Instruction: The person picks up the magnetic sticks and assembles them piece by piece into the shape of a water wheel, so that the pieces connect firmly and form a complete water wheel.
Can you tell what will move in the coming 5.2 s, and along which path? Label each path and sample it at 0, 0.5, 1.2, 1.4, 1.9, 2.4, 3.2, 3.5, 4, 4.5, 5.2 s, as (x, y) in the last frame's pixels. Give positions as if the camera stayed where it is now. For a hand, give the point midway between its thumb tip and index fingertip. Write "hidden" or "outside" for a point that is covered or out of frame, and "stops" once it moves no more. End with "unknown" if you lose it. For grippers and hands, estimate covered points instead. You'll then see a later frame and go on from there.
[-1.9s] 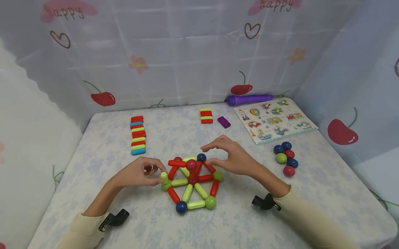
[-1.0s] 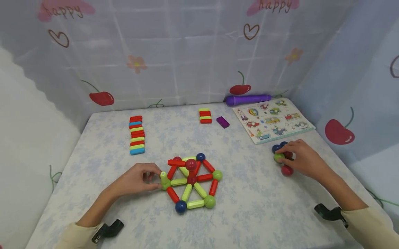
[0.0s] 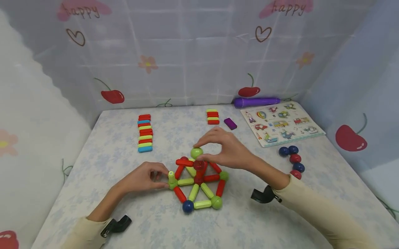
green magnetic ball: (196, 153) (169, 168) stops
light blue magnetic stick: (145, 149) (145, 149) (145, 149) (145, 149) (145, 149) (145, 149) (146, 148) (146, 149) (148, 153) (184, 175) (189, 176)
left hand: (171, 183) (170, 184) (167, 177) (167, 170) (171, 169) (172, 171) (153, 151) (149, 151) (151, 154) (188, 177) (193, 177)
right hand: (199, 154) (170, 168) (189, 166) (190, 165) (191, 168) (190, 168) (199, 168) (202, 167) stops

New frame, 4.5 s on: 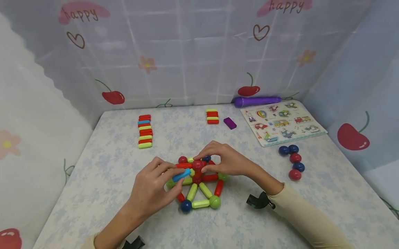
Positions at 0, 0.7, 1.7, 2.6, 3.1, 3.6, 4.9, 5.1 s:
lime green magnetic stick: (145, 145) (145, 145) (146, 145) (146, 149) (163, 180) (185, 202) stops
left hand: (185, 177) (191, 177) (147, 148) (147, 151) (164, 181) (187, 204) (173, 168) (172, 168)
right hand: (200, 166) (200, 166) (200, 166) (200, 166) (200, 166) (200, 166) (297, 173) (301, 179)

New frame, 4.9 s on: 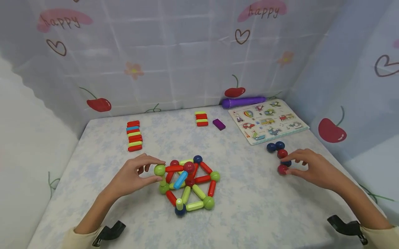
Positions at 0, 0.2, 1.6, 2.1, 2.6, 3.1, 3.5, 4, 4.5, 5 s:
red magnetic ball: (282, 169) (283, 170) (178, 198) stops
left hand: (165, 172) (164, 172) (164, 171) (162, 173) (177, 200) (181, 201) (180, 199) (174, 191) (134, 150) (136, 151)
right hand: (284, 168) (288, 173) (181, 201) (185, 191) (186, 179) (187, 180) (189, 180) (189, 180) (193, 169) (193, 169)

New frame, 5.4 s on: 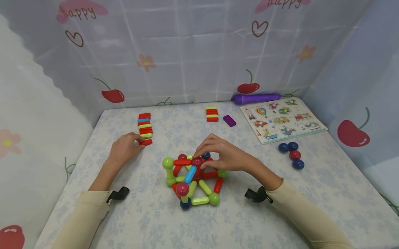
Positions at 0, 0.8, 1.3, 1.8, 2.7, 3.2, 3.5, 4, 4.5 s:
red magnetic stick: (146, 142) (169, 140) (191, 147) (187, 153) (207, 174) (193, 176) (198, 179) (201, 172) (201, 171)
left hand: (145, 144) (168, 143) (190, 150) (186, 156) (205, 174) (194, 180) (199, 184) (205, 182) (207, 183)
right hand: (200, 164) (199, 164) (204, 148) (205, 149) (202, 158) stops

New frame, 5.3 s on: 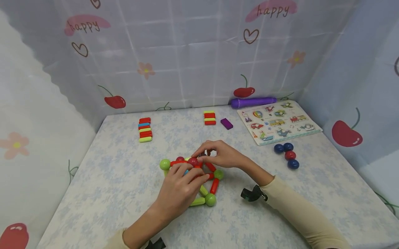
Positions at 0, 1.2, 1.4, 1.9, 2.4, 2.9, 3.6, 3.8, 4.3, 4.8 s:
lime green magnetic stick: (145, 139) (146, 139) (146, 141) (152, 142) (208, 203) (211, 195) stops
left hand: (208, 180) (146, 142) (146, 143) (154, 146) (209, 204) (214, 198) (214, 196) (213, 195) (201, 207) (167, 163)
right hand: (198, 159) (197, 159) (197, 159) (198, 159) (198, 159) (198, 159) (197, 159) (197, 159) (198, 159) (207, 151)

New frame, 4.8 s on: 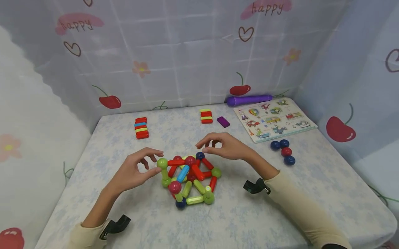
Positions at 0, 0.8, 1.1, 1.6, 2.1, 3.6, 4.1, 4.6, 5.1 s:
dark blue magnetic ball: (275, 145) (274, 147) (260, 146) (211, 174) (206, 184) stops
left hand: (163, 163) (166, 166) (165, 167) (184, 166) (198, 177) (204, 175) (204, 177) (185, 153) (144, 138)
right hand: (203, 149) (275, 148) (262, 147) (216, 174) (210, 184) (210, 181) stops

